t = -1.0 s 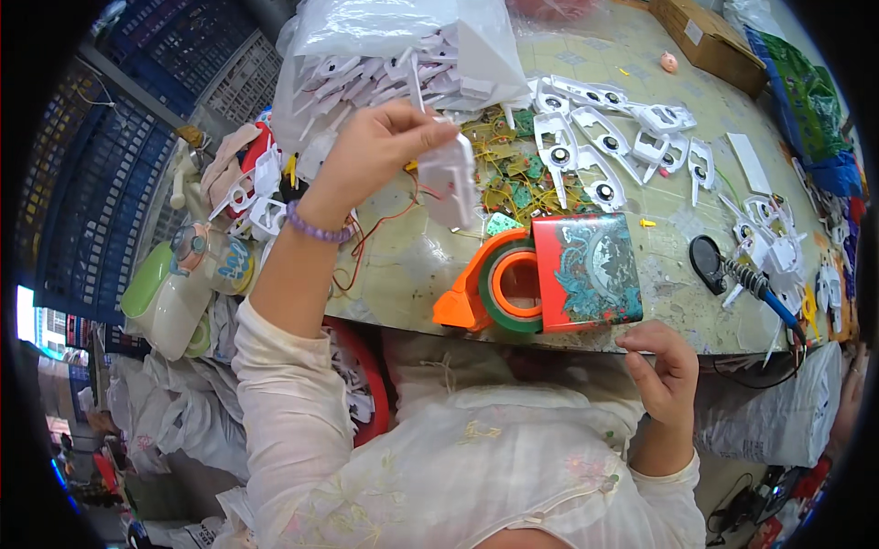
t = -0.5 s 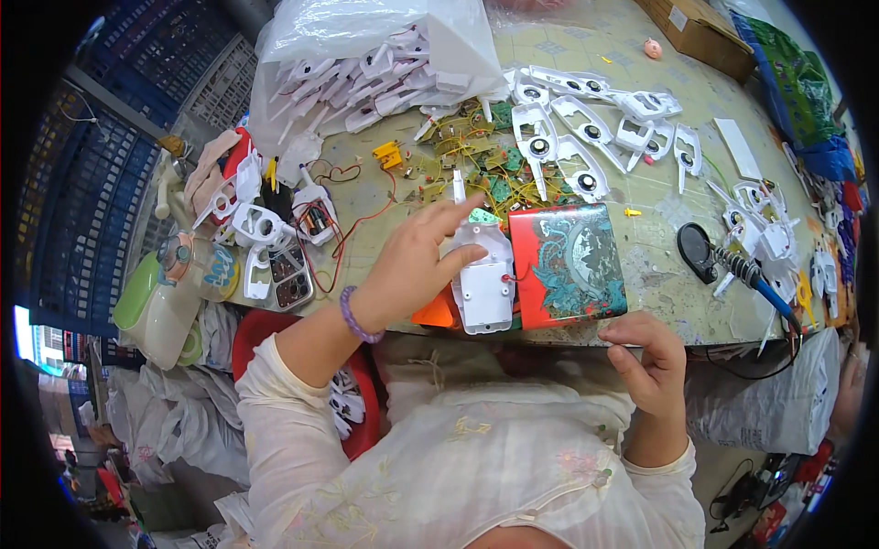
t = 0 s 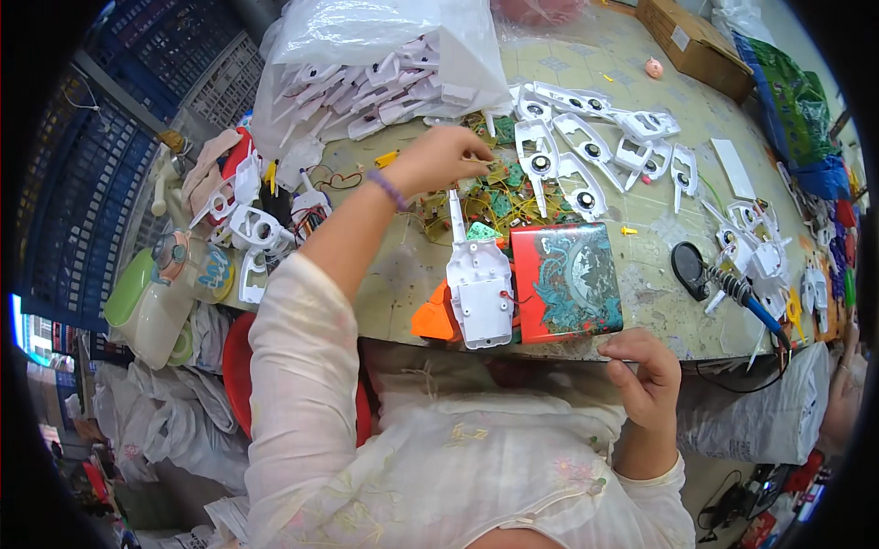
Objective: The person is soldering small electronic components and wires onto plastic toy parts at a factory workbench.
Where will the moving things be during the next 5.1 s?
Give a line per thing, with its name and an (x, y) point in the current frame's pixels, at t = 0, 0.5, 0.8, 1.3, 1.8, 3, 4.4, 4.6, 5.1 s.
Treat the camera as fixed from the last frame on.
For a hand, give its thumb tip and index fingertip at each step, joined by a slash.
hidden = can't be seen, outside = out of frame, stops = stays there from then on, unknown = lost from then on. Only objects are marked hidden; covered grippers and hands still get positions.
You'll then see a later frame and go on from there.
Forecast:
green circuit board with yellow wires: hidden (511, 139) (548, 239) (563, 275) (597, 258) (550, 281) stops
left hand: (485, 167)/(485, 153) (496, 148)/(501, 133) (519, 223)/(540, 192) (540, 264)/(555, 247) (510, 299)/(501, 279) (519, 303)/(523, 291) (524, 311)/(534, 297) (520, 313)/(531, 300) (515, 314)/(526, 302)
right hand: (607, 365)/(611, 352) (624, 346)/(629, 332) (594, 268)/(595, 227) (589, 264)/(580, 244) (619, 259)/(622, 248) (562, 305)/(565, 284) (567, 284)/(549, 249) (642, 282)/(649, 245) (776, 303)/(772, 299)

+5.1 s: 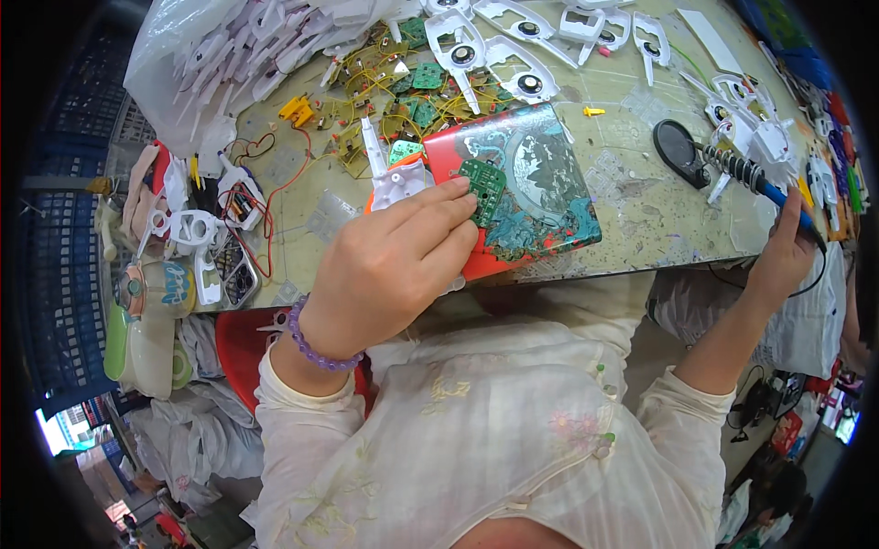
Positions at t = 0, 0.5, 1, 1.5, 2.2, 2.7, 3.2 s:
blue-handled soldering iron: (755, 178) (775, 294) (596, 300) (594, 298) (618, 287) (681, 238) (675, 229)
right hand: (792, 196)/(787, 191) (826, 357)/(820, 353) (674, 423)/(685, 352) (671, 422)/(678, 351) (723, 367)/(711, 311) (770, 278)/(740, 262) (767, 276)/(735, 257)

